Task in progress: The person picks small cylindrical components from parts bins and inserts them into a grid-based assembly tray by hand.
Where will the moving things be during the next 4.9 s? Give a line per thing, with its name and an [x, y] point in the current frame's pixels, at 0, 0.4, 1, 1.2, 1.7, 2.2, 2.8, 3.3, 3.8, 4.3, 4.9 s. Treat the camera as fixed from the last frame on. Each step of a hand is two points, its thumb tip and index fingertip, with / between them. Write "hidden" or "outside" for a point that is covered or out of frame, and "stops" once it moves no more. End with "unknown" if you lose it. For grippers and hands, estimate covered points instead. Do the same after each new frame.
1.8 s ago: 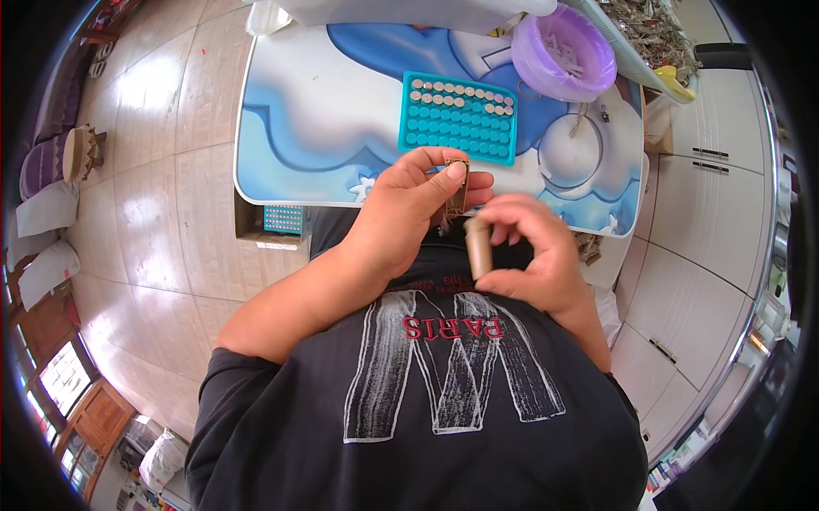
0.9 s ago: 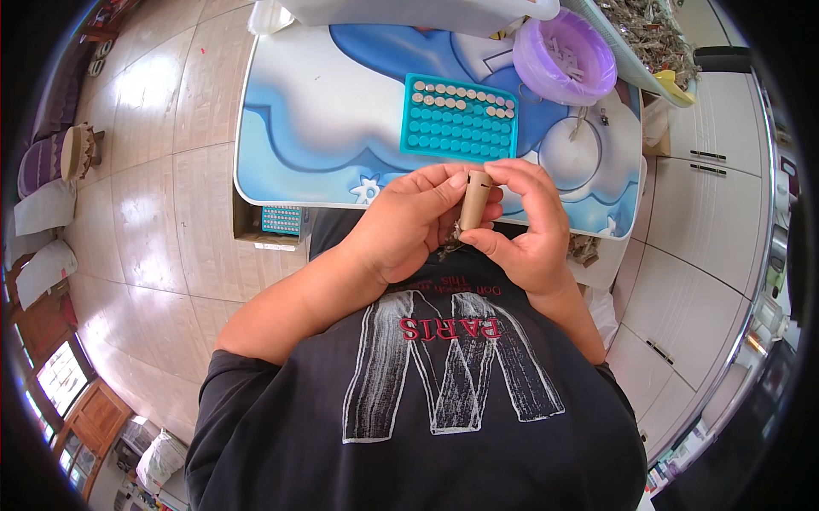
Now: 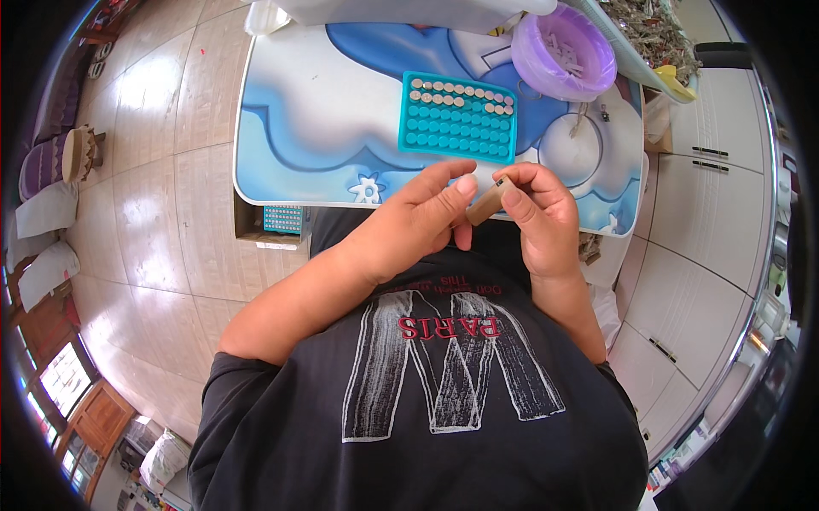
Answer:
brown casing half with LED string attached: [486, 204] [493, 196] [463, 208] [453, 197] [453, 189] [452, 191] [456, 196] [462, 195] stops
brown plastic casing cover: [489, 202] [496, 193] [465, 208] [456, 197] [456, 189] [455, 192] [458, 196] [465, 195] stops
small clear plastic pull tab: hidden hidden hidden hidden hidden [542, 226] [485, 192] [482, 189] stops
left hand: [478, 193]/[477, 176] [484, 211]/[473, 201] [464, 187]/[475, 204] [446, 172]/[470, 182] [445, 162]/[472, 166] [447, 165]/[471, 170] [455, 169]/[478, 175] [464, 167]/[477, 179] stops
right hand: [509, 189]/[502, 175] [517, 193]/[509, 172] [496, 206]/[513, 159] [526, 194]/[557, 157] [515, 226]/[518, 213] [542, 227]/[550, 218] [497, 198]/[505, 192] [489, 197]/[498, 190] [485, 198]/[495, 188] [490, 196]/[499, 187] [485, 193]/[493, 187]

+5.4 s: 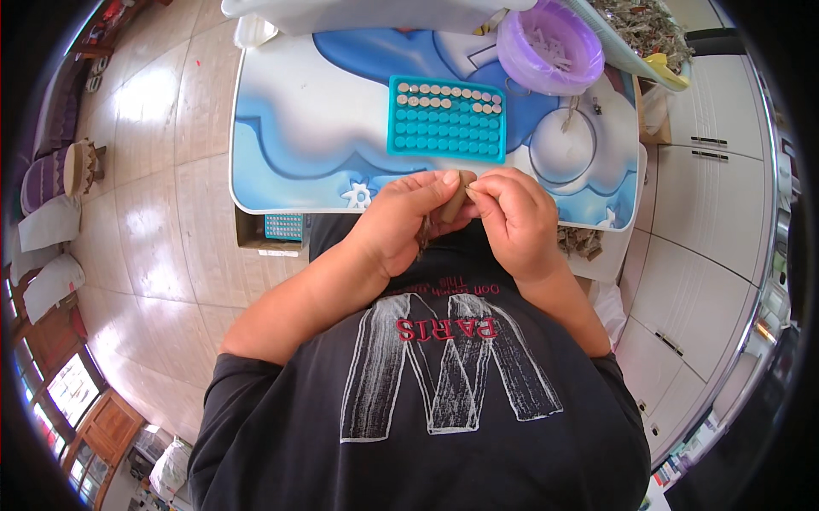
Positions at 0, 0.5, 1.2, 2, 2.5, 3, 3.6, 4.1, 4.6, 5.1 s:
brown casing half with LED string attached: [456, 197] [462, 201] [624, 246] hidden hidden hidden hidden hidden hidden hidden
brown plastic casing cover: [458, 197] [465, 201] [624, 246] hidden hidden hidden hidden hidden hidden hidden
single brown plastic casing half: hidden hidden hidden [441, 228] [441, 228] [455, 240] [470, 254] [534, 239] outside hidden
left hand: [452, 171]/[471, 188] [461, 174]/[480, 189] outside outside outside unknown
right hand: [475, 194]/[484, 188] [483, 194]/[491, 173] [633, 243]/[635, 242] [600, 170]/[602, 166] [487, 267]/[481, 258] [414, 237]/[416, 209] [465, 266]/[478, 252] [518, 249]/[531, 221] outside [627, 120]/[631, 111]

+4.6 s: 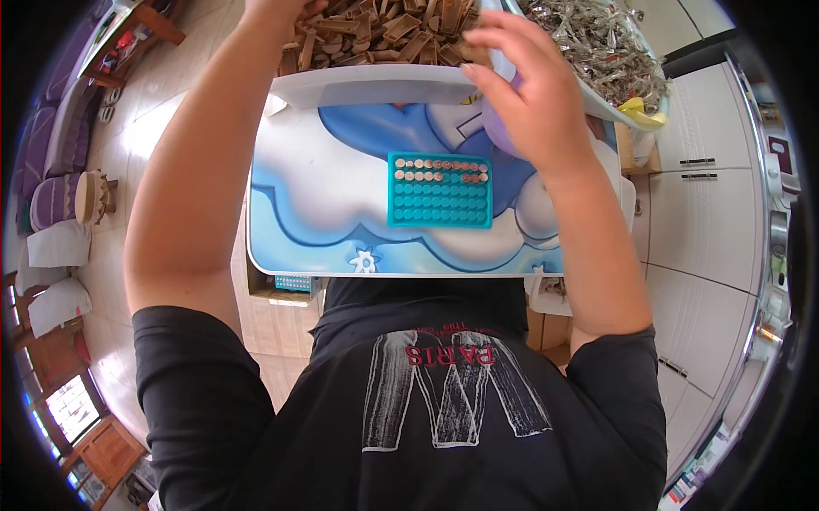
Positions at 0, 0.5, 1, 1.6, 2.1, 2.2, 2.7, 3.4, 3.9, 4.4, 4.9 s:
handful of brown plastic casing halves: hidden [257, 112] [339, 155] [325, 164] stops
bundled silver LED wire string: [548, 176] [548, 176] [545, 176] [488, 285] [447, 282] [446, 285] [428, 300] [439, 327] [434, 325] [425, 331] [416, 317]
brown plastic battery casing base: hidden hidden hidden hidden hidden hidden hidden hidden hidden [369, 222] [431, 259]
left hand: outside [228, 107]/[245, 84] [342, 189]/[347, 146] [466, 240]/[478, 229] [444, 231]/[454, 231] [449, 239]/[455, 235] [422, 224]/[437, 223] [439, 260]/[445, 264] [301, 176]/[278, 168] [366, 218]/[371, 203] [415, 241]/[437, 226]
right hand: [470, 69]/[479, 45] [600, 170]/[604, 160] [566, 162]/[570, 148] [513, 244]/[500, 223] [464, 290]/[454, 265] [454, 285]/[452, 261] [458, 288]/[458, 281] [454, 260]/[458, 253] [452, 251]/[459, 248] [441, 249]/[447, 246] [443, 244]/[450, 239]

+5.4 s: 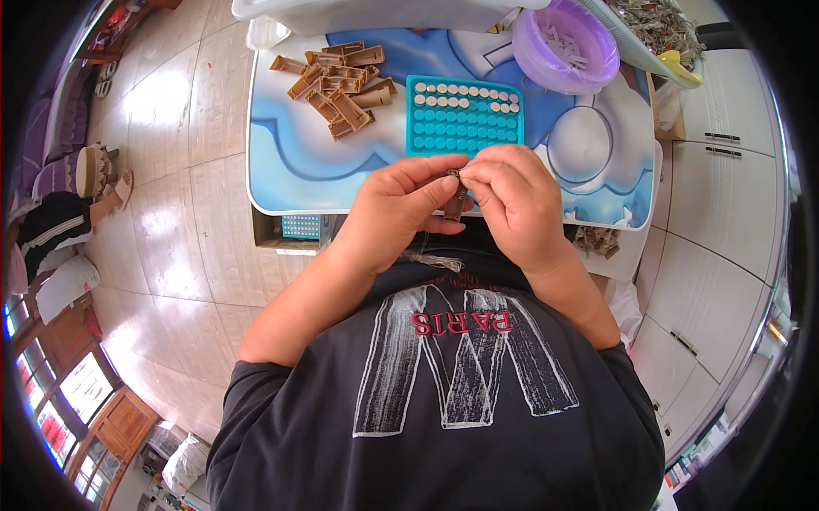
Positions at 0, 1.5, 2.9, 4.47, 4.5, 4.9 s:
bundled silver LED wire string: [433, 261] [432, 263] [430, 231] [437, 226] [438, 226] [443, 220]
brown plastic battery casing base: [456, 198] [451, 193] [435, 161] [433, 181] [432, 182] [434, 171]
left hand: [453, 177]/[464, 162] [444, 170]/[454, 162] [431, 153]/[434, 135] [425, 162]/[435, 144] [424, 162]/[435, 145] [422, 150]/[439, 142]
right hand: [472, 180]/[477, 172] [463, 193]/[473, 178] [444, 208]/[468, 173] [456, 200]/[453, 173] [460, 194]/[456, 169] [477, 106]/[473, 97]

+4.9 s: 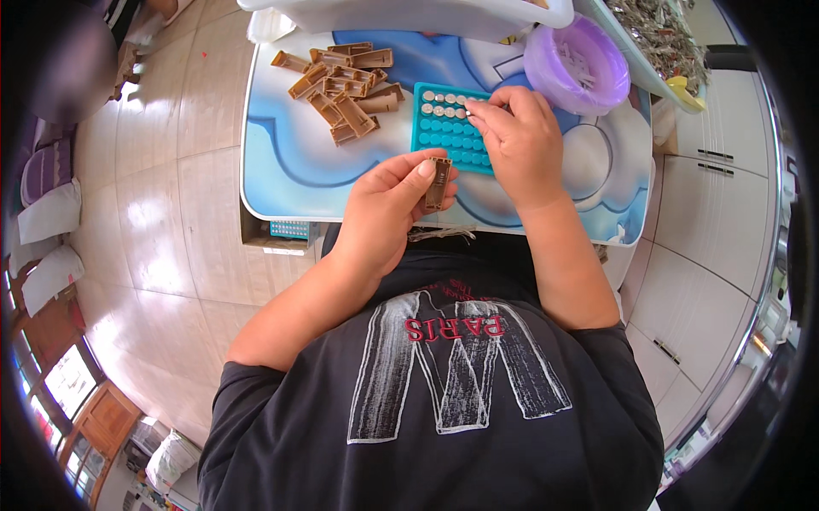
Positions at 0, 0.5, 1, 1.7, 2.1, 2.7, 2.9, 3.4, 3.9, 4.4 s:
bundled silver LED wire string: [443, 233] [440, 229] [431, 230] [433, 228] [436, 225] [437, 227] [436, 228] [436, 249] [442, 242] [448, 245]
brown plastic battery casing base: [436, 183] [437, 180] [439, 179] [436, 179] [435, 176] [431, 180] [427, 179] [423, 198] [431, 199] [450, 192]
brown plastic casing cover: hidden hidden hidden hidden hidden hidden hidden hidden [446, 179] [464, 191]
silver button battery: [468, 115] [441, 169] [443, 168] [439, 168] [439, 167] hidden hidden hidden hidden hidden
silver button battery: [459, 114] [459, 114] [460, 114] [441, 163] [440, 162] hidden hidden hidden hidden hidden
silver button battery: [449, 112] [449, 112] [449, 112] [449, 112] [449, 131] [432, 161] hidden hidden hidden hidden
left hand: [426, 161]/[442, 153] [424, 157]/[442, 151] [428, 158]/[443, 151] [425, 157]/[440, 150] [424, 154]/[439, 147] [423, 155]/[441, 151] [419, 154]/[436, 150] [419, 173]/[435, 173] [423, 160]/[446, 159] [443, 163]/[466, 162]
right hand: [482, 118]/[480, 109] [455, 173]/[460, 165] [470, 120]/[472, 112] [461, 141]/[463, 132] [458, 134]/[468, 128] [443, 166]/[449, 158] [444, 163]/[448, 156] [353, 118]/[372, 100] [437, 188]/[441, 155] [459, 219]/[473, 158]

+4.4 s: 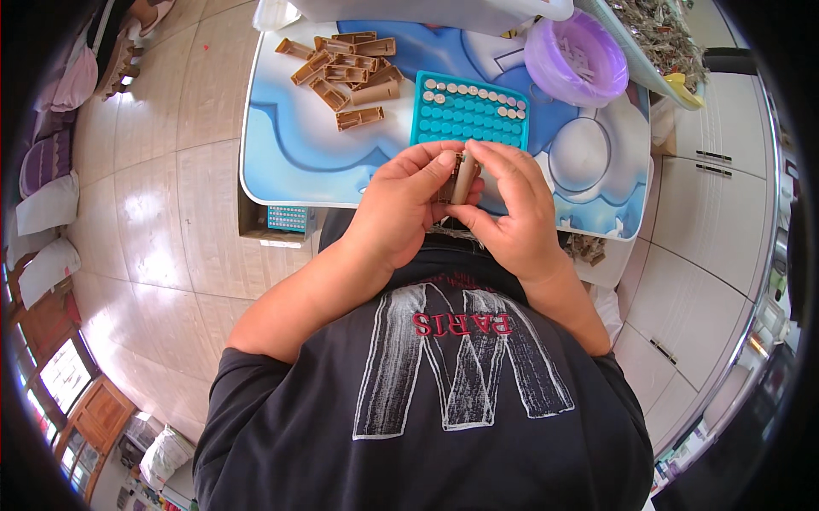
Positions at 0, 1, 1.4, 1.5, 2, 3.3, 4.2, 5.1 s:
bundled silver LED wire string: [448, 233] [442, 234] [444, 226] [457, 225] [472, 235] [440, 240] [453, 241] [457, 242]
brown plastic battery casing base: [450, 179] [453, 179] [464, 177] [465, 180] [492, 183] [456, 192] [455, 189] [457, 183]
brown plastic casing cover: [465, 178] [460, 178] [467, 173] [469, 178] [493, 180] [459, 193] [458, 189] [460, 183]
small clear plastic pull tab: hidden hidden hidden hidden hidden [581, 49] [486, 176] [533, 180]
left hand: [444, 150]/[467, 151] [449, 155]/[470, 146] [470, 176]/[473, 148] [474, 186]/[469, 146] [479, 201]/[471, 185] [459, 165]/[476, 165] [453, 159]/[478, 166] [452, 154]/[478, 163]
right hand: [459, 207]/[474, 144] [455, 210]/[471, 141] [462, 206]/[483, 140] [473, 200]/[491, 142] [517, 180]/[506, 162] [591, 49]/[582, 34] [495, 174]/[498, 168] [540, 184]/[534, 181]

